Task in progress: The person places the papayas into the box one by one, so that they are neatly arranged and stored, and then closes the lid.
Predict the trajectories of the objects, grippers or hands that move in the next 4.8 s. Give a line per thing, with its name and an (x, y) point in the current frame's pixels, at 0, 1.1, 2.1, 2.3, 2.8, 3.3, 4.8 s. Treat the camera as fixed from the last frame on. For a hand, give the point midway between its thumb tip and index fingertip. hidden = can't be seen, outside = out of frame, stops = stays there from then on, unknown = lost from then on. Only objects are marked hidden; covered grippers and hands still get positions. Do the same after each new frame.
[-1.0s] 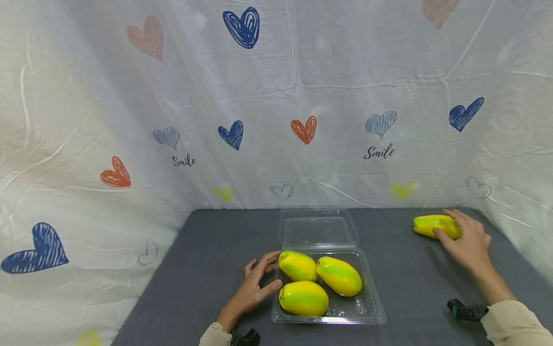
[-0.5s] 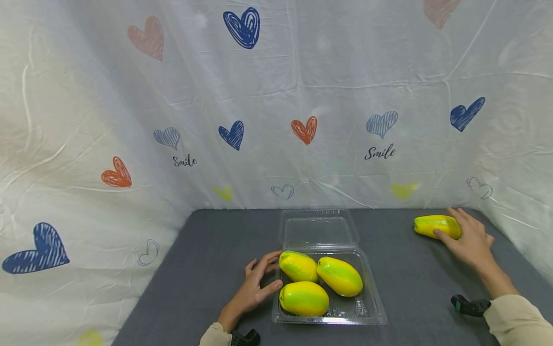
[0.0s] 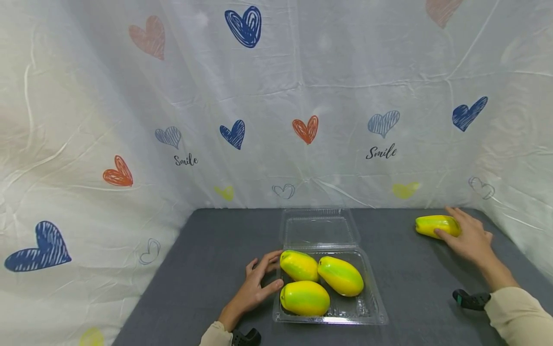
yellow-green papaya: (438, 227) (436, 230) (433, 228) (430, 229) (419, 233) (413, 234) (398, 239)
right hand: (439, 216) (435, 222) (430, 222) (428, 222) (418, 227) (413, 228) (398, 234)

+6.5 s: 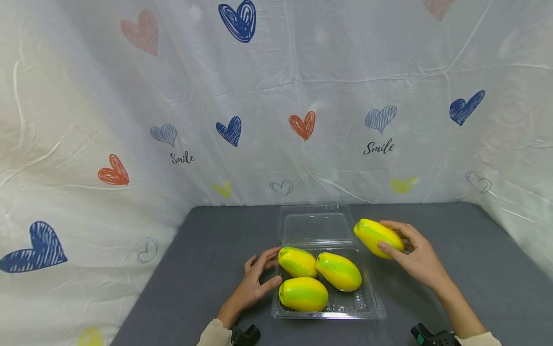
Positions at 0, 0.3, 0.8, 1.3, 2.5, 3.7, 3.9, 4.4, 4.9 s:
yellow-green papaya: (379, 238) (373, 243) (360, 256) (348, 275) (346, 292) stops
right hand: (379, 234) (372, 239) (360, 252) (347, 269) (347, 289) (347, 292) (347, 292) (348, 279) (353, 258)

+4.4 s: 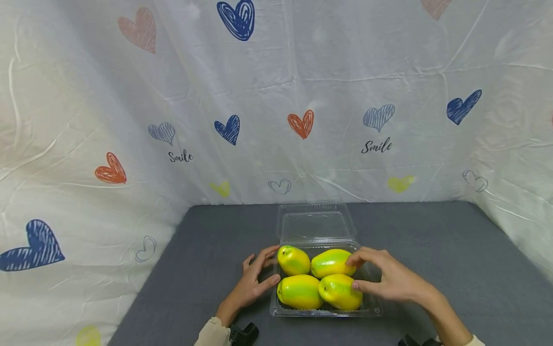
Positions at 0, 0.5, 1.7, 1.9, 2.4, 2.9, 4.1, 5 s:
right hand: (346, 277) (351, 257) (354, 230) (353, 227) (349, 225) (347, 222) (347, 214) (350, 213)

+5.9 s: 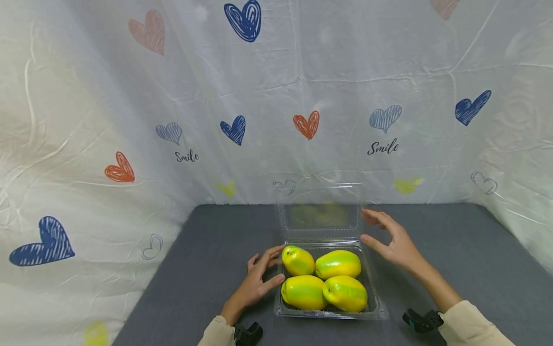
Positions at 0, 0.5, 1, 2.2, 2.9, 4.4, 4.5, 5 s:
clear plastic clamshell box: (325, 260) (326, 264) (326, 267) (328, 274) (327, 274) stops
left hand: (281, 260) (282, 260) (282, 260) (280, 260) (280, 262) (265, 252) (266, 256) (272, 262)
right hand: (361, 225) (364, 234) (368, 243) (368, 264) stops

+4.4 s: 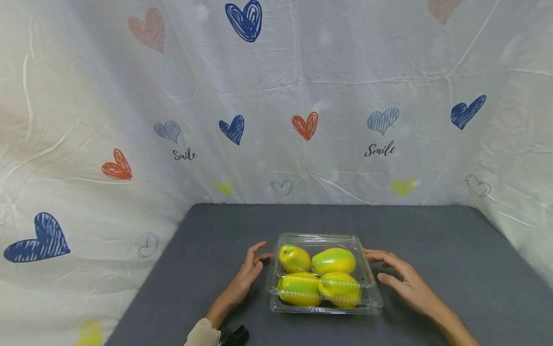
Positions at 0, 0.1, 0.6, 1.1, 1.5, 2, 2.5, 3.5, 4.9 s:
yellow-green papaya: (340, 289) (340, 289) (340, 289) (339, 280) (340, 279) (340, 280) (340, 280) (338, 273) (337, 273)
clear plastic clamshell box: (322, 273) (322, 273) (321, 271) (320, 267) (320, 266) (321, 266) (320, 265) (319, 259) (318, 259)
left hand: (262, 252) (263, 255) (269, 262) (272, 269) (273, 267) (272, 267) (274, 267) (276, 277) (274, 287)
right hand: (368, 264) (370, 263) (366, 265) (364, 267) (365, 269) (365, 270) (366, 269) (363, 278) (368, 291)

